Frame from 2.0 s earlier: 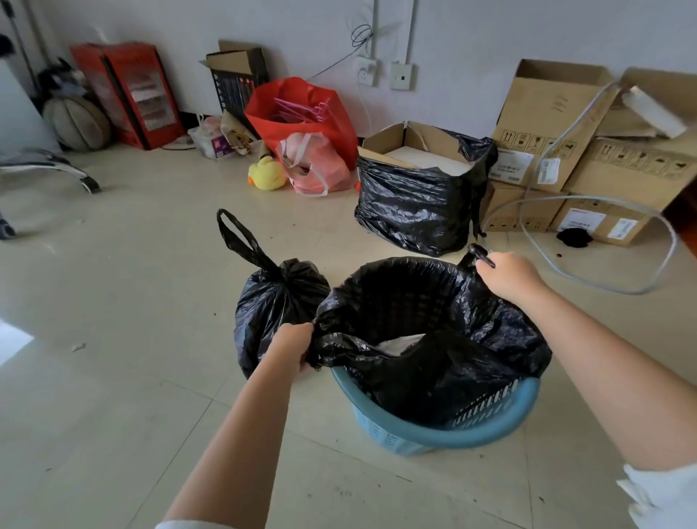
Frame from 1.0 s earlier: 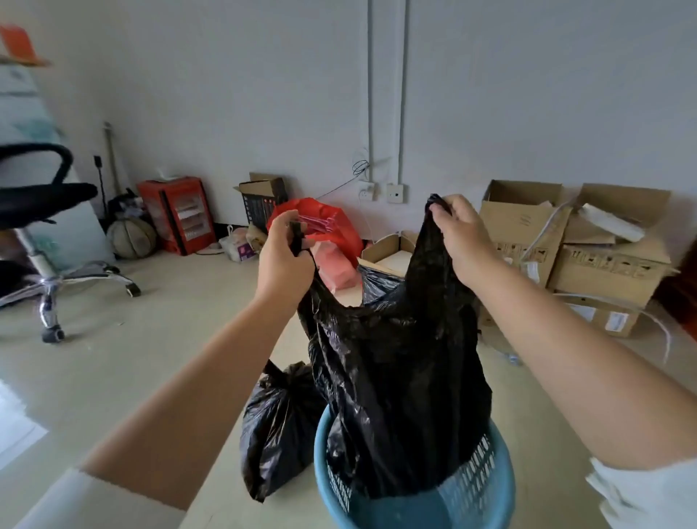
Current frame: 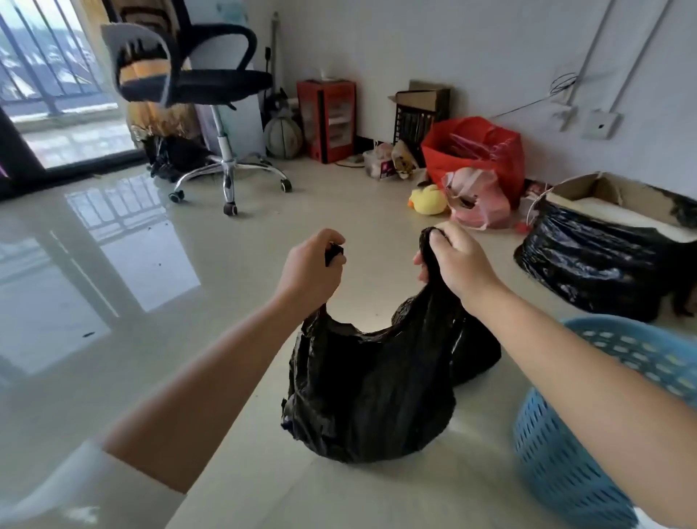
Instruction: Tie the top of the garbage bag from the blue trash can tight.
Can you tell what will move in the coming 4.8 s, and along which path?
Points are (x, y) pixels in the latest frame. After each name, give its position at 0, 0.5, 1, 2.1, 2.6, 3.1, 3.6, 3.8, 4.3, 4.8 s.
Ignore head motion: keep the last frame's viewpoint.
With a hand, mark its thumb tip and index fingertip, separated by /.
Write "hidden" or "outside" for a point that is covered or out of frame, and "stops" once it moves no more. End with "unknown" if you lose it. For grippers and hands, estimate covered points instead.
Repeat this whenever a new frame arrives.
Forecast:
black garbage bag: (372, 387) (328, 382) (351, 397) (365, 404) (369, 411) (374, 412) (370, 419) (371, 421) (375, 418) (375, 400)
left hand: (336, 252)/(340, 236) (320, 330)/(269, 282) (343, 350)/(342, 342) (282, 345)/(295, 354) (314, 350)/(326, 357) (332, 359)/(339, 368) (353, 360)/(351, 374) (321, 337)/(354, 365) (356, 386)/(354, 384) (308, 352)/(322, 329)
right hand: (432, 233)/(424, 246) (358, 311)/(392, 274) (386, 344)/(378, 333) (377, 320)/(387, 324) (392, 337)/(378, 333) (369, 335)/(376, 352) (355, 369)/(366, 376) (354, 385)/(369, 387) (375, 366)/(369, 359) (362, 352)/(360, 344)

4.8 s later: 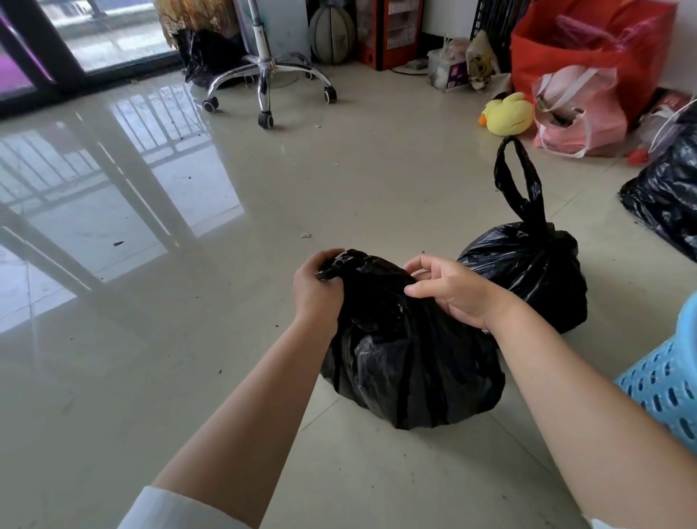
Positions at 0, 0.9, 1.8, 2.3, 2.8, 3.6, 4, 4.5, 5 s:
black garbage bag: (412, 354) (409, 351) (408, 352) (412, 354) (404, 383) (412, 383) (414, 399) (387, 433) (391, 430)
left hand: (331, 283)/(350, 255) (372, 288)/(381, 289) (339, 251)/(361, 275) (285, 247)/(309, 268) (280, 297)/(271, 332) (339, 321)/(341, 319) (413, 291)/(420, 318) (404, 399)/(378, 357) (395, 357)/(389, 373)
right hand: (401, 291)/(399, 279) (414, 281)/(414, 268) (432, 271)/(424, 242) (467, 223)/(469, 237) (529, 285)/(537, 304) (486, 371)/(459, 334) (478, 357)/(469, 368) (444, 345)/(450, 355) (435, 369)/(409, 317)

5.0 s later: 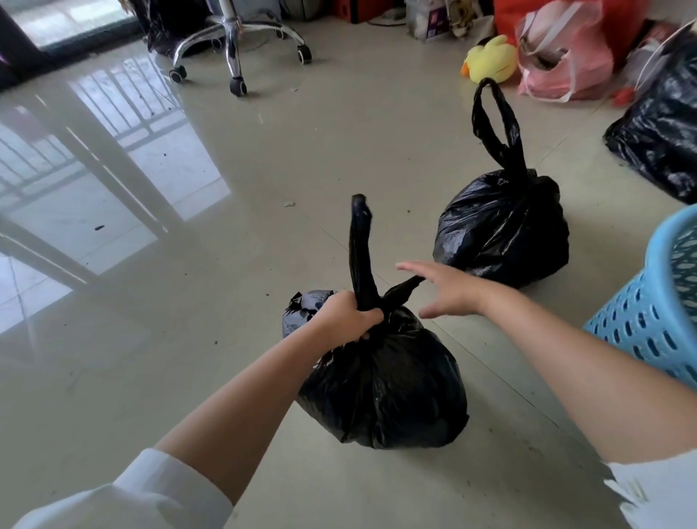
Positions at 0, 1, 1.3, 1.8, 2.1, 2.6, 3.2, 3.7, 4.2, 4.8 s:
black garbage bag: (379, 376) (390, 333) (376, 311) (399, 335) (415, 334) (428, 344) (428, 349) (424, 365) (430, 374) (413, 375)
left hand: (380, 310)/(374, 323) (341, 258)/(355, 265) (353, 266)/(361, 269) (382, 305)/(376, 304) (377, 294)/(368, 284) (359, 283)/(371, 280) (368, 281)/(375, 270) (375, 299)/(379, 287) (377, 312)/(382, 304) (337, 264)/(347, 286)
right hand: (419, 317)/(393, 272) (385, 240)/(387, 256) (398, 295)/(390, 312) (412, 319)/(370, 270) (405, 289)/(405, 299) (399, 296)/(398, 301) (404, 302)/(397, 307) (388, 321)/(377, 323) (413, 286)/(378, 279) (409, 291)/(394, 289)

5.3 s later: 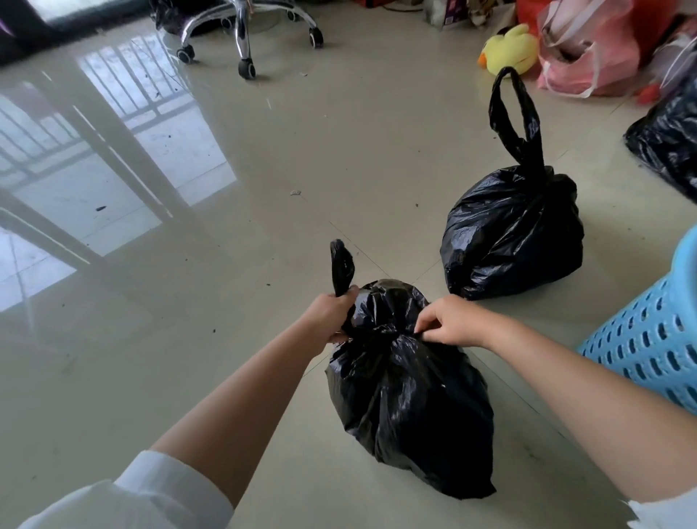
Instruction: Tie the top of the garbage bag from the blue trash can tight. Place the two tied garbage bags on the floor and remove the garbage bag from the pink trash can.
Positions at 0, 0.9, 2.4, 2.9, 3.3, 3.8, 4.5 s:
black garbage bag: (513, 231) (523, 220) hidden hidden hidden hidden hidden
black garbage bag: (412, 393) (394, 360) hidden hidden hidden hidden hidden
left hand: (356, 286)/(359, 313) (430, 177)/(433, 168) unknown
right hand: (419, 333)/(408, 330) (506, 147)/(539, 122) unknown

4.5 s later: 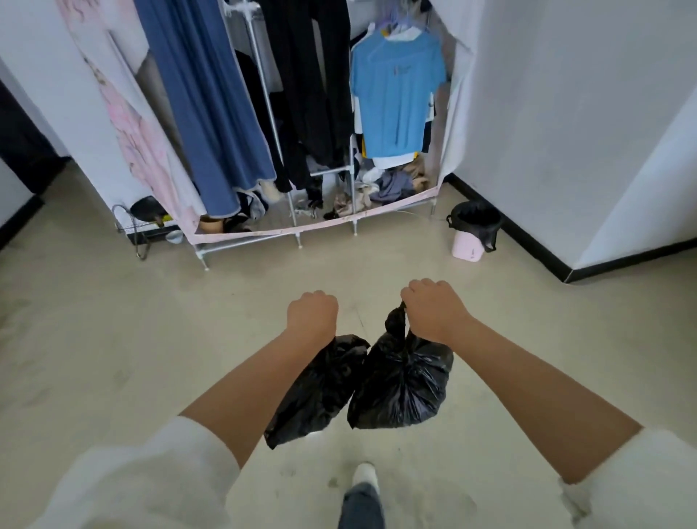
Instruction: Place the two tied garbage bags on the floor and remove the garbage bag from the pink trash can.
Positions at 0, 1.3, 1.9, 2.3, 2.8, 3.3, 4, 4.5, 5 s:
black garbage bag: (401, 380) (422, 218) (414, 235) stops
black garbage bag: (321, 387) (395, 221) (389, 236) stops
left hand: (323, 311)/(326, 312) (395, 164)/(394, 168) (392, 203)/(391, 206) (406, 200)/(404, 201) (448, 203)/(446, 206) (481, 221)/(476, 220) (474, 232)/(471, 231) (467, 220)/(466, 224) (470, 218)/(466, 219)
right hand: (411, 301)/(406, 293) (432, 165)/(431, 168) (421, 198)/(422, 202) (433, 197)/(432, 200) (482, 203)/(480, 207) (495, 224)/(492, 221) (483, 229)/(482, 229) (484, 219)/(484, 220) (478, 230)/(486, 229)

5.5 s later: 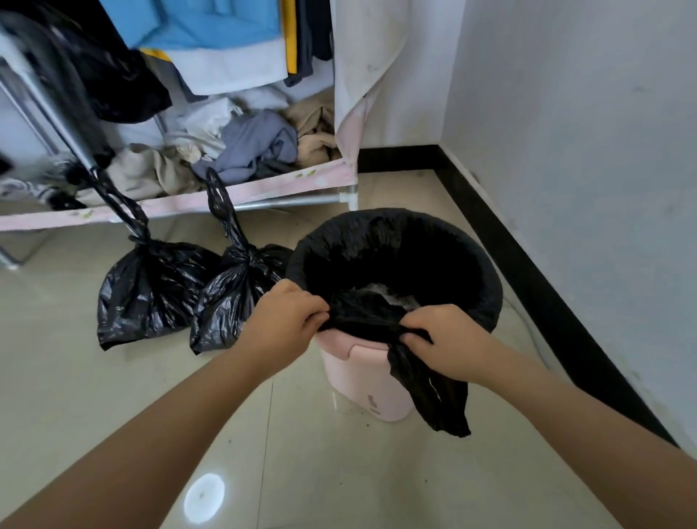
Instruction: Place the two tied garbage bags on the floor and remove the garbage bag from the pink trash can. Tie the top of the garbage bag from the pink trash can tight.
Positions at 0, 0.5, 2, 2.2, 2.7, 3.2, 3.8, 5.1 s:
black garbage bag: (394, 284) (387, 286) (387, 300) (389, 299) (366, 296) (330, 248) (194, 96) outside
left hand: (324, 307)/(319, 322) (324, 295)/(317, 290) (351, 248)/(342, 233) (357, 227)/(354, 240) (270, 82)/(287, 96) outside unknown
right hand: (398, 328)/(399, 338) (469, 244)/(473, 267) (509, 278)/(534, 282) (528, 341)/(528, 348) (485, 63)/(463, 74) outside unknown

